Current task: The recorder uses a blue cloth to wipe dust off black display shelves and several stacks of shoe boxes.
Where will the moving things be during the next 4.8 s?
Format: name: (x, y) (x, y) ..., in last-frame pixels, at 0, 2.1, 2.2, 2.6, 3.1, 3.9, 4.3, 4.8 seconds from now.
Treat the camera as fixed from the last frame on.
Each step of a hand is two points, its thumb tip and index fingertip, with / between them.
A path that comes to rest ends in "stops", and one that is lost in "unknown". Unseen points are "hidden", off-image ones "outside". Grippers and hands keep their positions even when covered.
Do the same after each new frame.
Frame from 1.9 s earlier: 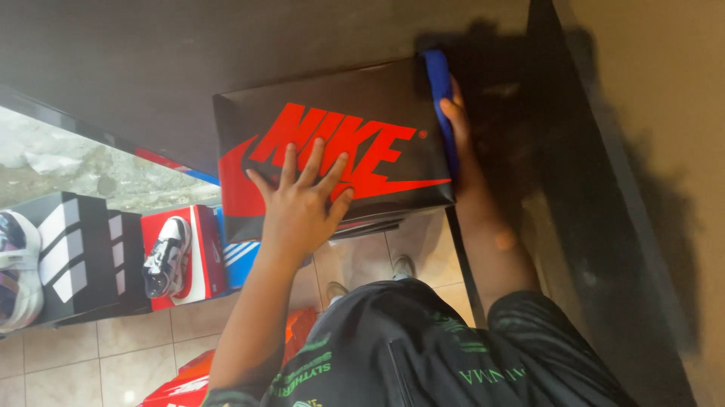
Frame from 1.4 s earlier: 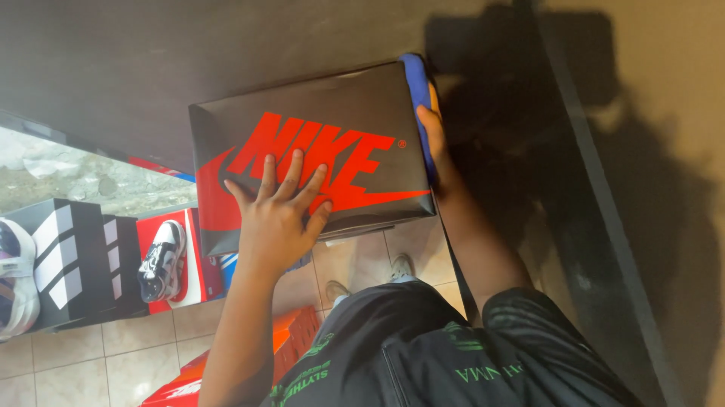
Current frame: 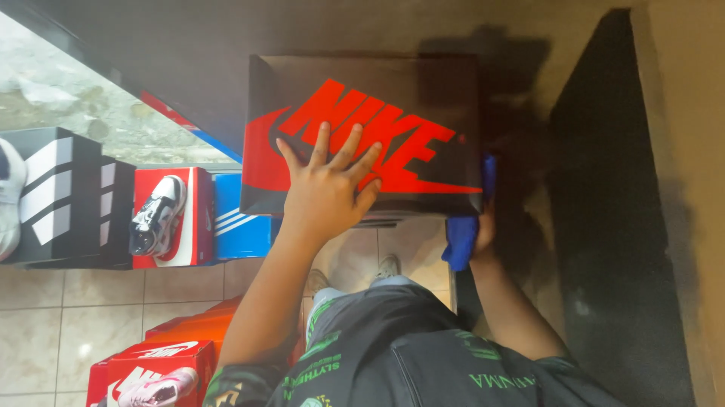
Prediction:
blue cloth: (467, 226) (303, 206) (291, 210) (469, 184) (468, 111) (411, 137) (252, 113) (383, 118)
left hand: (376, 180)/(379, 148) (275, 143)/(283, 118) (275, 143)/(283, 117) (282, 140)/(290, 115) (289, 153)/(296, 127) (275, 152)/(280, 125) (205, 129)/(197, 96) (202, 130)/(201, 102)
right hand: (472, 191)/(479, 168) (313, 230)/(300, 216) (259, 224)/(253, 223) (464, 196)/(482, 174) (481, 92)/(476, 72) (367, 138)/(383, 95) (217, 108)/(219, 70) (348, 80)/(379, 55)

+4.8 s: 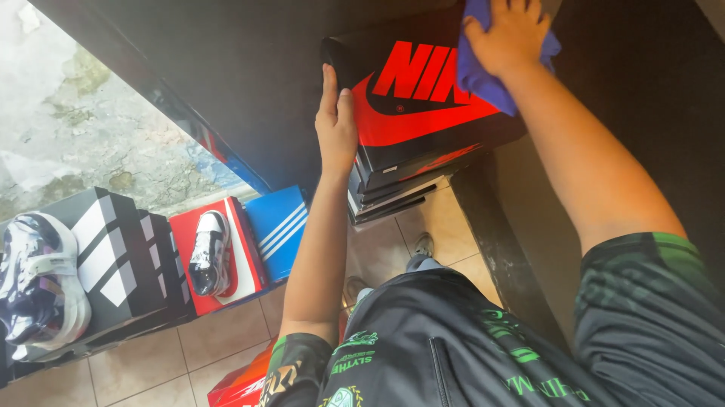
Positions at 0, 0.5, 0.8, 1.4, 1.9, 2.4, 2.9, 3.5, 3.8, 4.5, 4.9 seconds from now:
blue cloth: (498, 54) (407, 118) (380, 129) (392, 92) (367, 78) (342, 80) (356, 109) (364, 127) (345, 82) (368, 117) (381, 134)
black Nike shoe box lid with red logo: (431, 85) (431, 85) (431, 85) (431, 85) (431, 85) (431, 85) (431, 85) (431, 85) (431, 85) (494, 67) (506, 88)
left hand: (342, 92)/(327, 68) (341, 98)/(330, 72) (330, 97)/(322, 72) (433, 147)/(415, 99) (372, 117)/(348, 84) (362, 98)/(342, 81) (375, 134)/(358, 110) (378, 124)/(361, 99) (357, 82)/(345, 64) (387, 124)/(373, 102) (397, 147)/(393, 136)
right hand: (464, 21)/outside (374, 128)/(362, 82) (351, 146)/(338, 97) (445, 82)/(437, 43) (448, 93)/(449, 48) (447, 95)/(448, 53) (447, 94)/(447, 50) (450, 96)/(450, 50) (455, 99)/(455, 53) (627, 42)/(582, 39) (637, 66)/(592, 64)

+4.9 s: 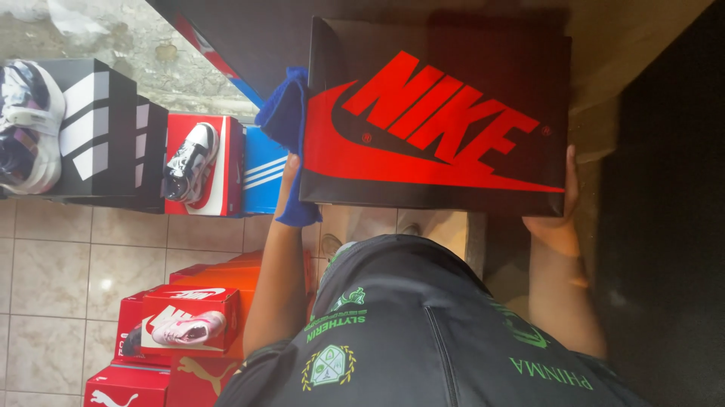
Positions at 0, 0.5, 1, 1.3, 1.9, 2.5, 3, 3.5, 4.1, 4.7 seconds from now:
blue cloth: (288, 124) (279, 21) (447, 59) (324, 49) (458, 58) (493, 63) (353, 53) (440, 51) (346, 22) (352, 42)
black Nike shoe box lid with red logo: (436, 119) (421, 113) stops
left hand: (297, 142)/(307, 130) (284, 16)/(292, 20) (496, 31)/(487, 31) (374, 19)/(361, 14) (501, 36)/(489, 38) (533, 40)/(517, 43) (398, 32)/(393, 48) (479, 37)/(466, 51) outside/(332, 9) (364, 96)/(365, 48)
right hand: (581, 143)/(547, 123) (453, 178)/(449, 124) (425, 179)/(420, 133) (430, 177)/(425, 130) (425, 179)/(423, 134) (424, 177)/(422, 133) (426, 180)/(425, 131) (423, 177)/(422, 130) (429, 174)/(428, 126) (429, 171)/(427, 124)

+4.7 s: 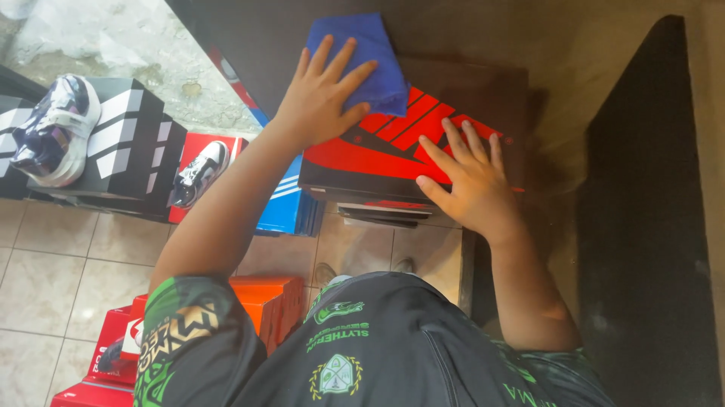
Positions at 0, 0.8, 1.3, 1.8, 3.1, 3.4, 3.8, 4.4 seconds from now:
blue cloth: (360, 66) (385, 137) (346, 83) (403, 57) (328, 105) (450, 108) (401, 130) (357, 102)
left hand: (367, 112)/(371, 71) (382, 186)/(402, 148) (286, 123)/(294, 100) (274, 128)/(270, 92) (276, 127)/(275, 93) (282, 128)/(281, 94) (280, 132)/(280, 96) (283, 131)/(285, 98)
right hand: (421, 181)/(422, 140) (435, 188)/(449, 116) (336, 122)/(323, 85) (367, 74)/(385, 35) (309, 127)/(319, 86) (418, 115)/(445, 81) (376, 150)/(388, 107) (345, 126)/(348, 80)

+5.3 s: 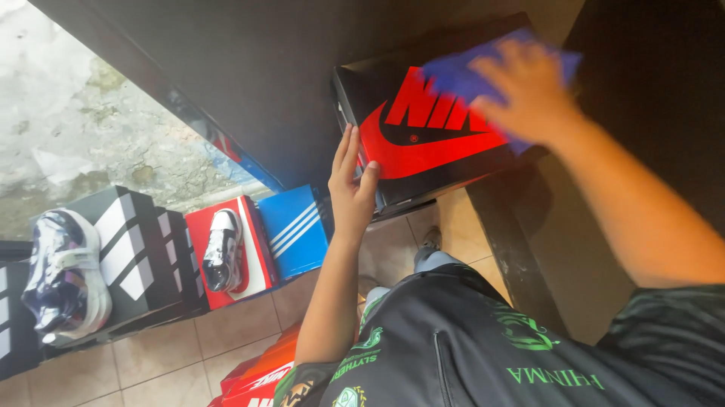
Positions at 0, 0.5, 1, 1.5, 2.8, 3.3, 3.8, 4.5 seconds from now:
blue cloth: (498, 79) (575, 50) outside (623, 30) (424, 86) (409, 112) (385, 116) (448, 65)
black Nike shoe box lid with red logo: (447, 107) (485, 104) (534, 27) (482, 113) (433, 116) (435, 115) (444, 112) (436, 106)
left hand: (371, 161)/(355, 130) (387, 155)/(368, 125) (423, 98)/(358, 42) (359, 134)/(373, 130) (337, 161)/(352, 160) (341, 161)/(346, 141) (350, 167)/(352, 141) (358, 188)/(347, 144)
right hand: (470, 108)/(468, 66) (582, 54)/(571, 39) outside (621, 40)/outside (412, 112)/(425, 68) (413, 132)/(424, 91) (405, 134)/(413, 92) (449, 94)/(453, 44)

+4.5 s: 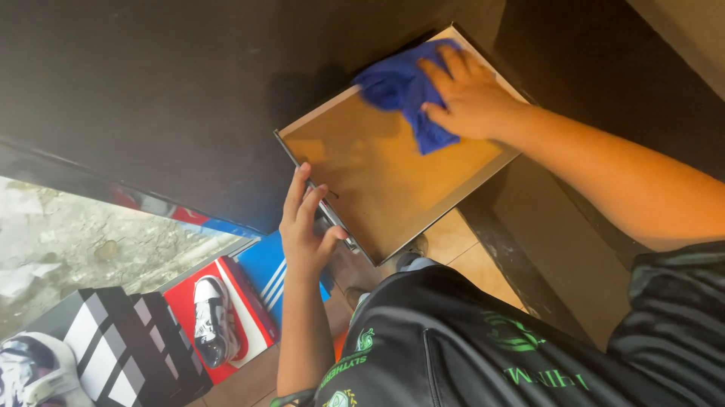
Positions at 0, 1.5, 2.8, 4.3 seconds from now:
blue cloth: (413, 90) (414, 162) (351, 174) (438, 97)
right hand: (420, 118)/(414, 69) (439, 184)/(433, 141) (366, 211)/(347, 166) (450, 130)/(454, 79)

